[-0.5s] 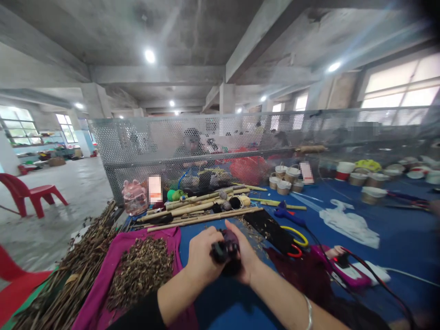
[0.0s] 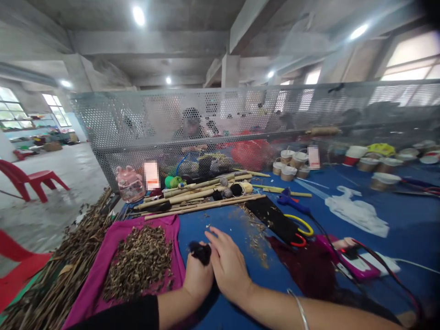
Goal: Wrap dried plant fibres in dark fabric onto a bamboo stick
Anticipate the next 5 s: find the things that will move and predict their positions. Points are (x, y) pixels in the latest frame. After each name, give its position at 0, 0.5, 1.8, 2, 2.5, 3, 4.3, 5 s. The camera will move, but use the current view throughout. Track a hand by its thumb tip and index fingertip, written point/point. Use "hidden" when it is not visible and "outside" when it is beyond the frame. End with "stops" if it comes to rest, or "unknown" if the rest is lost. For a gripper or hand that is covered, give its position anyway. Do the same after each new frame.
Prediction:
dark fabric bundle: (204, 258) (206, 251) (204, 236) (206, 234) (222, 262) (218, 267) (216, 244) (203, 248)
left hand: (215, 244)/(218, 248) (207, 238)/(213, 241) (204, 225)/(207, 230) (201, 220)/(201, 219) (228, 301)/(230, 278) (225, 264)/(231, 262) (218, 235)/(224, 239) (203, 229)/(205, 241)
right hand: (208, 245)/(202, 232) (206, 227)/(201, 230) (204, 253)/(205, 239) (206, 240)/(208, 238) (209, 264)/(210, 259) (199, 247)/(196, 239) (220, 226)/(212, 226) (202, 287)/(198, 233)

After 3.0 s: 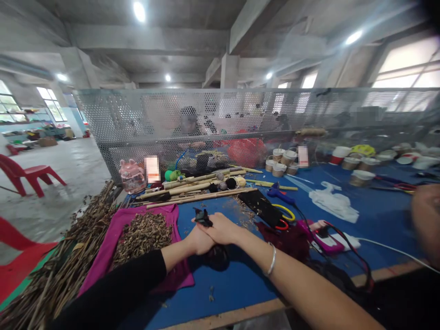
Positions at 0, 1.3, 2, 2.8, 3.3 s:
dark fabric bundle: (212, 240) (211, 225) (200, 227) (217, 219) (205, 221)
left hand: (218, 238)/(223, 237) (213, 218)/(218, 222) (200, 211)/(202, 222) (211, 228)/(214, 202) (222, 248)/(224, 244)
right hand: (197, 223)/(194, 218) (215, 209)/(208, 210) (199, 255)/(196, 215) (210, 213)/(206, 213) (198, 215)/(195, 224)

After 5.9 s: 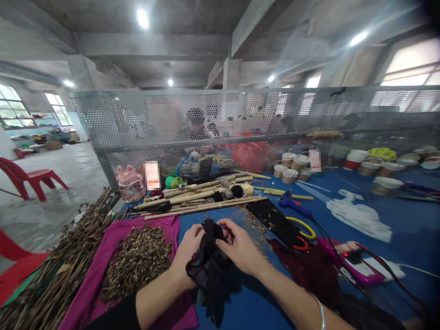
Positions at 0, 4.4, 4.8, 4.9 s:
dark fabric bundle: (210, 261) (216, 228) (222, 233) (221, 239)
right hand: (216, 240)/(215, 231) (208, 227)/(206, 228) (215, 218)/(210, 224) (213, 219)/(210, 226)

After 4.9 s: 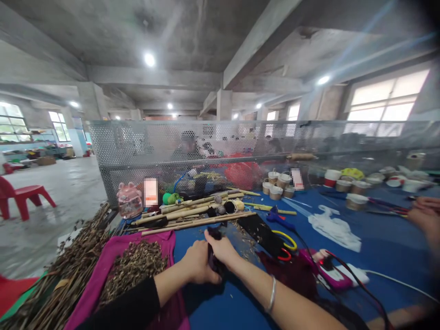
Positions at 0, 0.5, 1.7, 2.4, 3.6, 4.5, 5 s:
dark fabric bundle: (214, 250) (218, 250) (213, 262) (213, 268) (214, 277) (215, 266) (212, 268)
left hand: (222, 283)/(215, 251) (224, 277)/(218, 253) (215, 265)/(215, 250) (217, 274)/(214, 249) (211, 274)/(212, 250) (208, 255)/(211, 239) (200, 246)/(204, 246)

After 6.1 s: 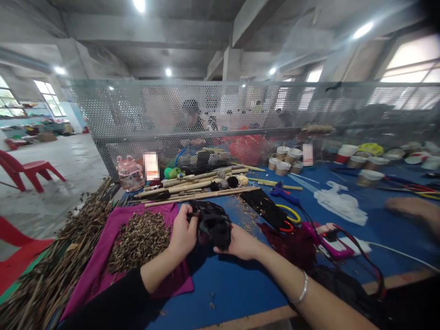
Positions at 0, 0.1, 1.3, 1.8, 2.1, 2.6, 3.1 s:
dark fabric bundle: (212, 225) (215, 229) (219, 244) (218, 239) (215, 242) (218, 233) (214, 227)
left hand: (195, 215)/(193, 219) (200, 223)/(200, 225) (208, 231)/(210, 219) (200, 223)/(202, 223) (198, 223)/(198, 225) (209, 226)/(215, 224) (218, 249)/(221, 212)
right hand: (220, 245)/(212, 224) (212, 233)/(206, 222) (217, 239)/(210, 224) (220, 226)/(215, 222) (218, 230)/(213, 221) (211, 228)/(210, 225) (210, 217)/(206, 212)

